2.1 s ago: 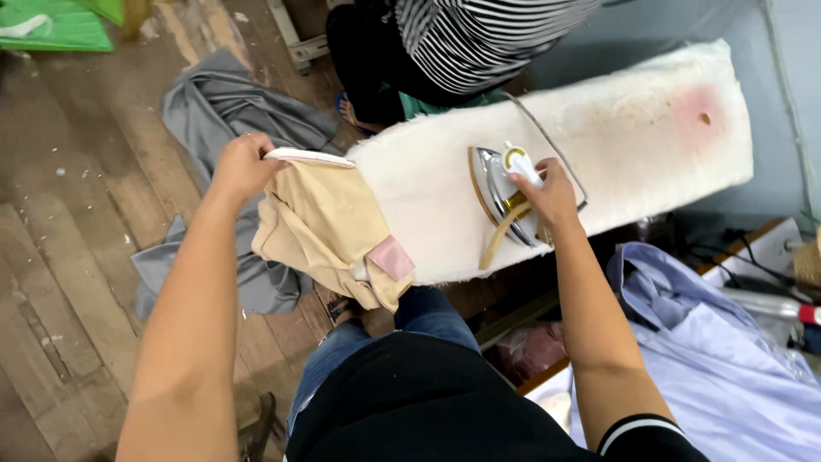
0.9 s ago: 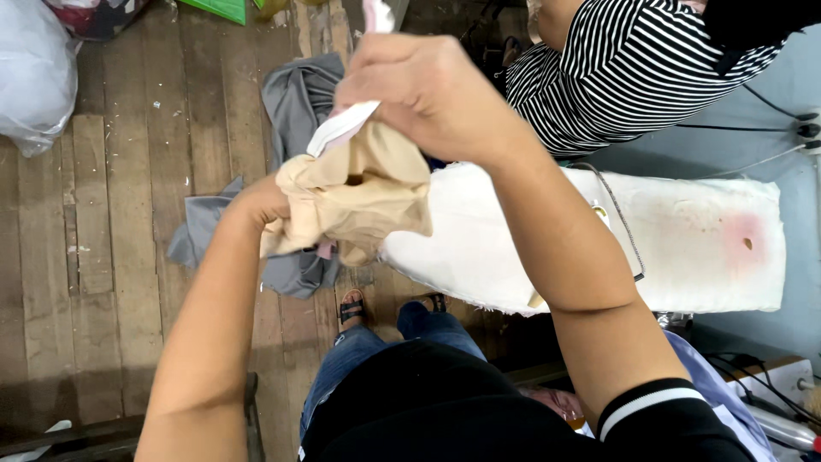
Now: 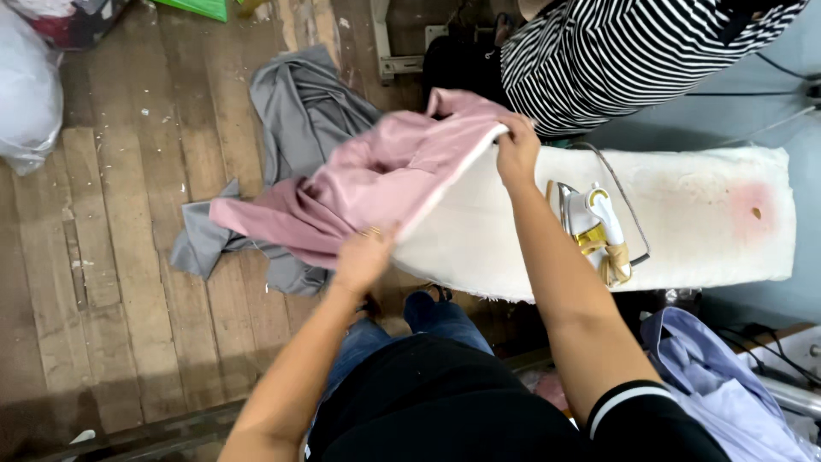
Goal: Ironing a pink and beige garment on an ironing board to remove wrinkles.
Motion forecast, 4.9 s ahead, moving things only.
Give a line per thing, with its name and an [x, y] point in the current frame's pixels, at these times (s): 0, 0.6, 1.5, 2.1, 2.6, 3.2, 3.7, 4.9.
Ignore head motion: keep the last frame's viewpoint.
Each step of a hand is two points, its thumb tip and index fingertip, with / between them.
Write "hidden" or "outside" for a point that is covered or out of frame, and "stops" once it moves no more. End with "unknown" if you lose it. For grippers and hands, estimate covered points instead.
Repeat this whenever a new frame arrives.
pink satin garment with beige lining: [378, 177] [425, 217] [442, 199] [418, 214] [429, 211] stops
chrome iron with white handle: [590, 234] [590, 234] [592, 208] [525, 181] [533, 201] [507, 241] [512, 217] [531, 212]
left hand: [383, 245]/[398, 231] [432, 305]/[451, 290] [465, 251]/[471, 241] [443, 287]/[434, 277] [439, 280]/[435, 280] [439, 281]/[435, 277] [436, 279]/[434, 275] [432, 281]/[434, 277]
right hand: [502, 131]/[496, 122] [471, 225]/[475, 223] [581, 198]/[585, 207] [496, 164]/[518, 159] [517, 182]/[538, 189] [511, 240]/[515, 231] [513, 213]/[516, 201] [537, 202]/[536, 201]

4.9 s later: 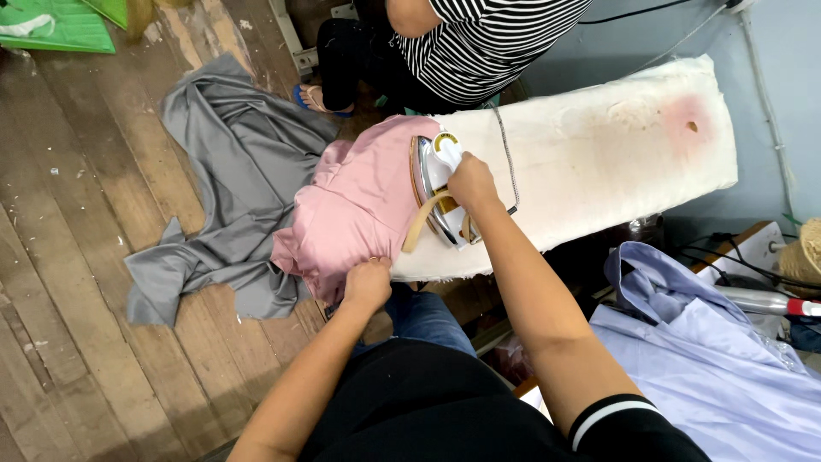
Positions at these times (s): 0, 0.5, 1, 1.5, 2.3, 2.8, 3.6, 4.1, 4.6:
chrome iron with white handle: [443, 189] [431, 189] [432, 184] [423, 235] [439, 212] [451, 186] [442, 206] [430, 225] [460, 199]
right hand: [459, 171]/[460, 170] [438, 176]/[442, 171] [444, 177]/[447, 167] [435, 233]/[438, 220] [427, 188]/[438, 200] [442, 147]/[455, 165] [419, 181]/[436, 195] [412, 199]/[428, 210] [451, 164]/[464, 179]

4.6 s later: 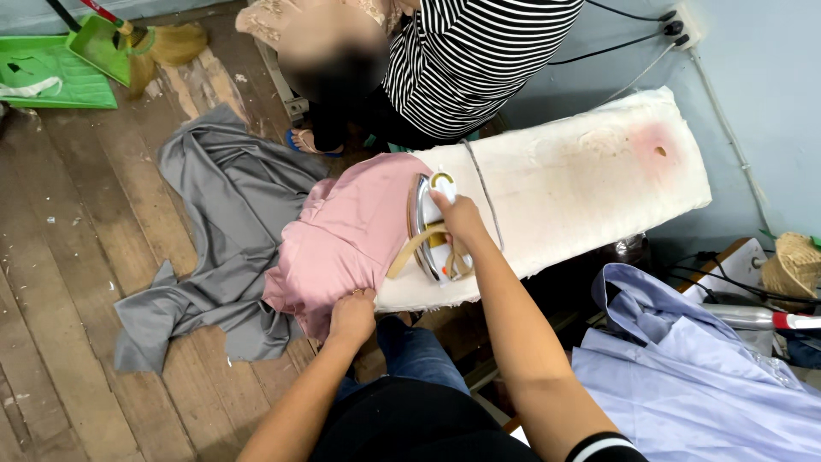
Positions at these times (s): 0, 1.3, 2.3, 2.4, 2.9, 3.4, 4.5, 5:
pink satin garment with beige lining: [349, 237] [350, 234] [313, 238] [280, 243] [215, 235] [260, 231] [199, 357] [125, 359]
chrome iron with white handle: [437, 228] [431, 251] [529, 222] [527, 225] [525, 240] stops
left hand: [371, 306]/[369, 302] [376, 305]/[370, 300] [273, 250]/[276, 248] [220, 241]/[230, 240] [108, 192]/[125, 215] [202, 159]/[224, 168] [42, 349]/[46, 381] outside
right hand: [430, 196]/[444, 210] [408, 235]/[428, 241] [528, 190]/[541, 206] [531, 190]/[545, 204] [421, 212]/[439, 188] [220, 313]/[219, 317] [260, 255]/[264, 266] [309, 214]/[322, 223]

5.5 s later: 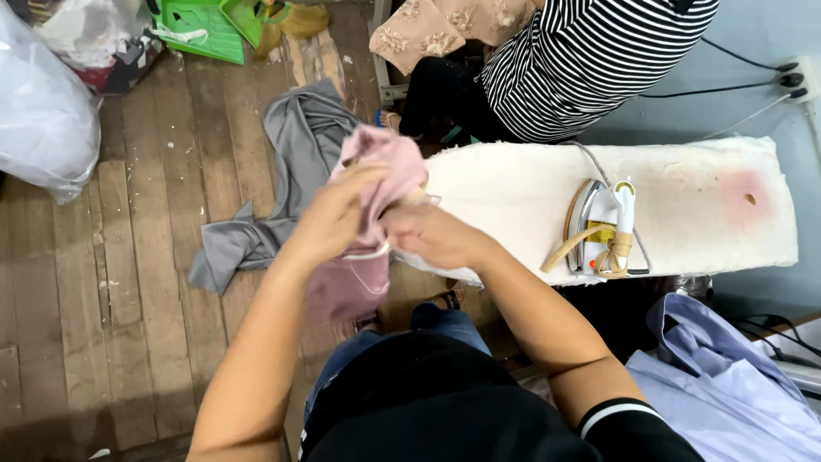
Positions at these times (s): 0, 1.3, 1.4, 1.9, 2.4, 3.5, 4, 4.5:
pink satin garment with beige lining: [369, 218] [375, 235] [378, 239] [389, 233] [361, 245] [351, 161] [421, 301] [477, 145]
left hand: [357, 207]/[393, 190] [418, 295]/[404, 305] [427, 321]/[412, 326] [375, 199]/[393, 217] [379, 194]/[371, 172] unknown
right hand: [394, 233]/[393, 240] [441, 191]/[441, 200] [448, 183]/[447, 196] [381, 306]/[388, 303] [372, 340]/[379, 337] [538, 107]/[536, 108] [643, 322]/[625, 308] unknown

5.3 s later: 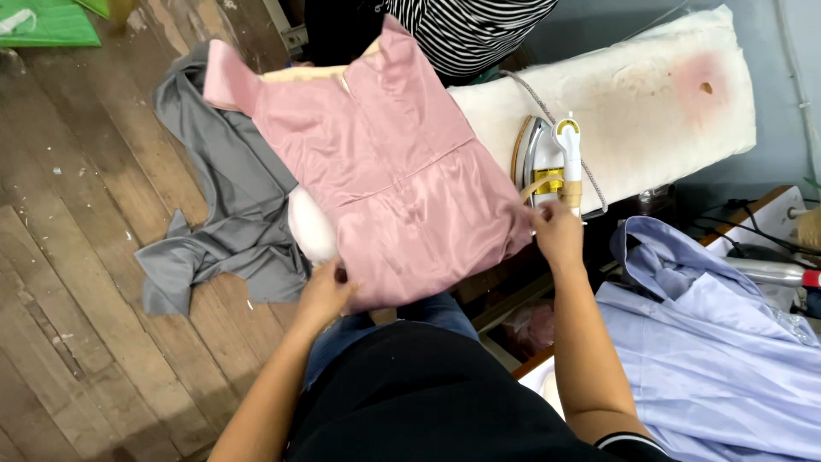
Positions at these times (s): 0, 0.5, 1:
chrome iron with white handle: [549, 171] [537, 185] [424, 158]
left hand: [358, 277]/[339, 264] [337, 207]/[333, 209] [335, 215]/[330, 219]
right hand: [527, 208]/[540, 208] [532, 155]/[543, 169] [411, 126]/[435, 128]

